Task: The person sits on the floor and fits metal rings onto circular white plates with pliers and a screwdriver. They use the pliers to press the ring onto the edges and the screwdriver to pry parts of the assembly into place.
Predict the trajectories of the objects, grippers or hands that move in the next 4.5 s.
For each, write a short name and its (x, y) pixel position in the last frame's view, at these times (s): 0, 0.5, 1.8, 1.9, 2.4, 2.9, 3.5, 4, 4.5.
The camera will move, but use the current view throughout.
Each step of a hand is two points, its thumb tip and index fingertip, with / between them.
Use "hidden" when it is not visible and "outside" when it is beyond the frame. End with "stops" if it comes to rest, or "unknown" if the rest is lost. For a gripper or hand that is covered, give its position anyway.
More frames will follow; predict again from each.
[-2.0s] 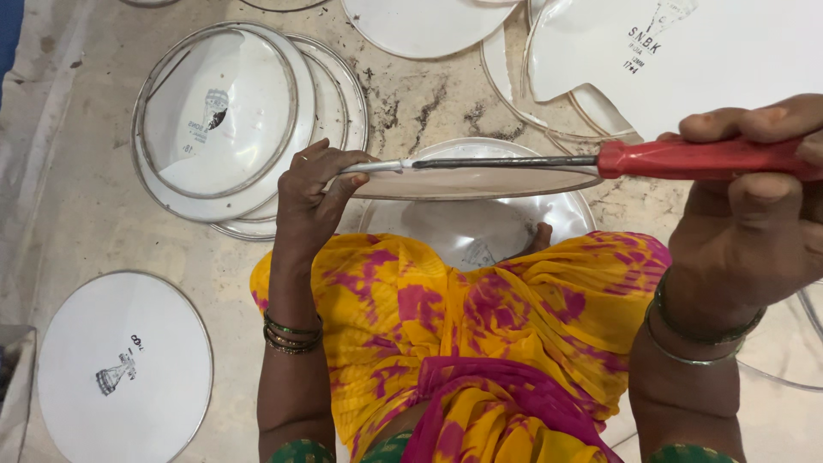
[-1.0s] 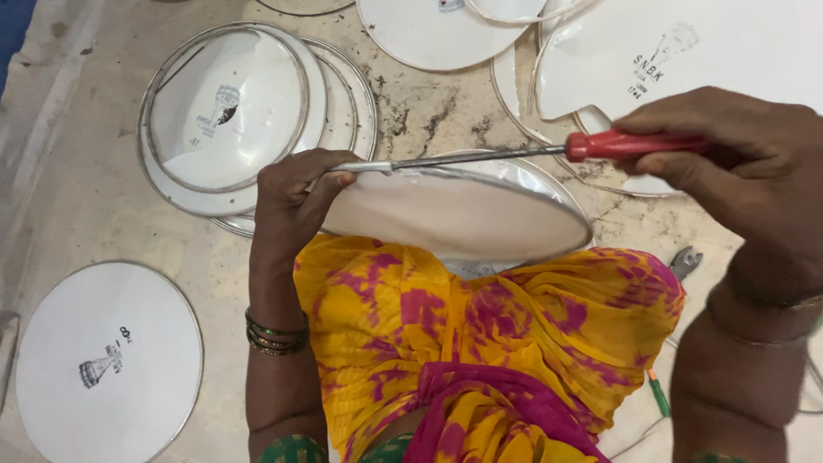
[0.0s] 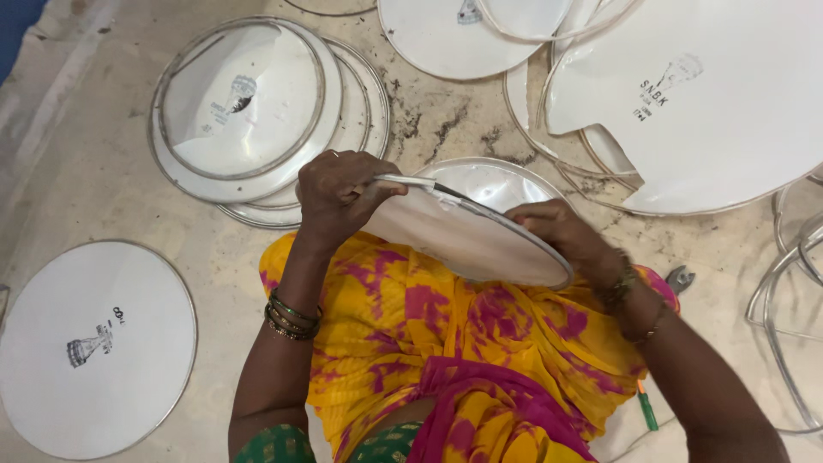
white round plate with metal rim: (463, 235) (437, 219) (454, 222) (452, 228) (472, 230) (448, 211) (439, 200) (466, 116) (501, 134)
red-handled screwdriver: (495, 213) (519, 188) (520, 162) (515, 164) (470, 193) (501, 153) (443, 187) (459, 130) (494, 176)
left hand: (405, 184)/(395, 181) (409, 151)/(395, 141) (409, 173)/(397, 162) (408, 175)/(397, 169) (401, 179)/(396, 179) (403, 143)/(394, 146) (397, 134)/(388, 132) (364, 123)/(360, 111) (410, 186)/(428, 175)
right hand: (524, 220)/(506, 220) (552, 191)/(556, 174) (558, 184)/(561, 148) (561, 179)/(558, 153) (506, 192)/(491, 193) (529, 157)/(549, 140) (474, 195)/(479, 191) (490, 146)/(504, 136) (525, 173)/(527, 147)

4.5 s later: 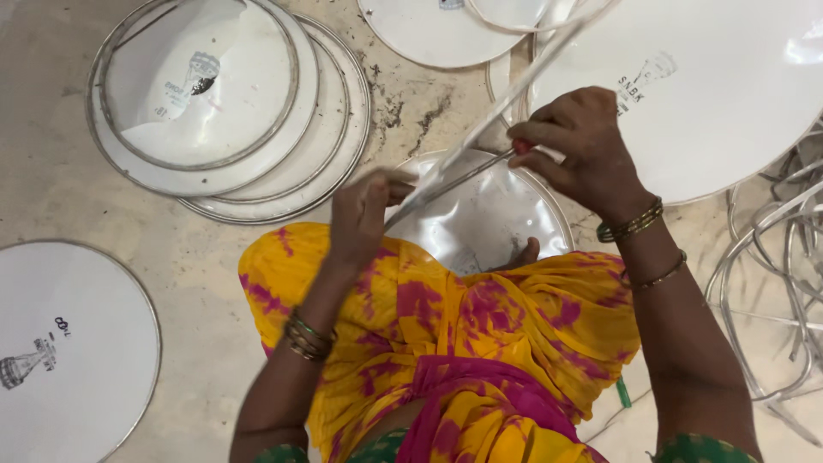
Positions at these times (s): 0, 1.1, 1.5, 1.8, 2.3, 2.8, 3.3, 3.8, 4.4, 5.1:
white round plate with metal rim: (486, 122) (443, 101) (428, 93) (432, 73) (431, 64) (440, 63) (449, 61) (451, 61) (426, 59) (447, 114)
red-handled screwdriver: (486, 165) (814, 328) (749, 337) (706, 343) (639, 352) stops
large orange-red handled pliers: (658, 276) (658, 276) (658, 276) (641, 281) (661, 297) (673, 304) (614, 288) (607, 291) (610, 281) (728, 254)
right hand: (508, 163)/(510, 137) (716, 349)/(726, 353) (630, 303)/(637, 311) (601, 284)/(614, 292) (642, 307)/(632, 312) (676, 314)/(663, 321) (621, 303)/(612, 325) (649, 293)/(651, 297) (607, 288)/(612, 292) (713, 288)/(707, 258)

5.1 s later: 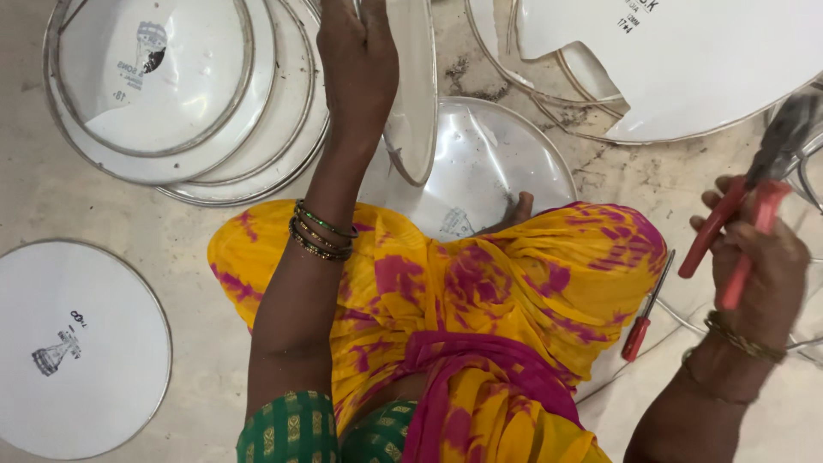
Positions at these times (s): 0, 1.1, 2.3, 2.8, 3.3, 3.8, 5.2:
white round plate with metal rim: (409, 71) (392, 77) (403, 71) (410, 68) (423, 104) (404, 42) hidden
large orange-red handled pliers: (752, 190) (448, 240) (446, 246) (449, 249) (447, 225) (457, 236) (475, 159)
left hand: outside (357, 29)/outside (371, 34)/(329, 5) (395, 36)/outside outside outside outside
right hand: (731, 233)/(725, 199) (490, 266)/(471, 279) (476, 272)/(428, 257) (458, 276)/(417, 251) (454, 245)/(415, 220) (470, 268)/(418, 238) (485, 176)/(453, 144)

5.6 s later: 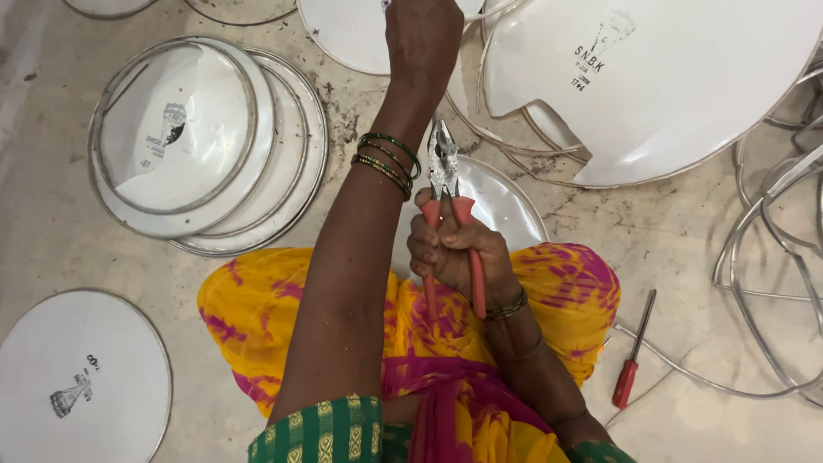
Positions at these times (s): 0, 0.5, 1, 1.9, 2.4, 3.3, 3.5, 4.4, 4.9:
white round plate with metal rim: hidden (377, 70) (364, 73) hidden hidden hidden hidden (445, 177) (432, 184)
large orange-red handled pliers: (446, 208) (407, 291) (390, 240) (371, 202) (371, 200) (374, 203) (379, 198) (591, 204) (544, 214)
short bent metal rim strip: hidden (379, 245) (381, 237) (356, 195) (351, 192) (353, 190) (361, 191) (636, 163) (571, 143)
left hand: (436, 4)/(438, 18) outside (319, 38)/(304, 19) (300, 5)/(302, 11) outside/(304, 5) outside outside (406, 159)/(365, 144) (394, 190)/(356, 186)
right hand: (452, 239)/(423, 204) (401, 318)/(383, 293) (379, 270)/(356, 225) (365, 213)/(352, 208) (361, 216)/(359, 208) (365, 223)/(363, 214) (372, 213)/(367, 202) (622, 200)/(564, 192) (552, 209)/(521, 208)

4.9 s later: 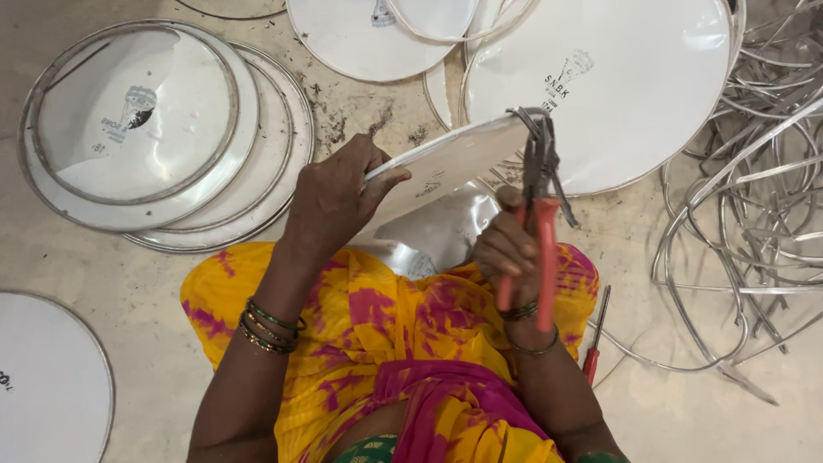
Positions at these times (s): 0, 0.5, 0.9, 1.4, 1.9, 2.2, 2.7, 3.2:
white round plate with metal rim: (444, 174) (437, 165) (456, 167) (407, 155) (388, 147) (364, 137) (399, 134) (416, 137)
large orange-red handled pliers: (535, 210) (514, 180) (515, 191) (516, 221) (594, 178) (695, 228) (648, 341) (653, 346)
short bent metal rim strip: (552, 157) (551, 140) (543, 140) (490, 155) (633, 183) (694, 195) (638, 281) (638, 281)
left hand: (408, 176)/(371, 169) (398, 163)/(362, 161) (423, 180)/(388, 173) (365, 162)/(356, 172) (311, 160)/(309, 167) (276, 157)/(262, 192) (314, 146)/(282, 187) (339, 150)/(326, 171)
right hand: (537, 209)/(515, 205) (496, 182)/(495, 171) (500, 181)/(485, 180) (539, 203)/(502, 219) (569, 211)/(555, 160) (684, 245)/(701, 231) (639, 341)/(653, 348) (559, 359)/(567, 376)

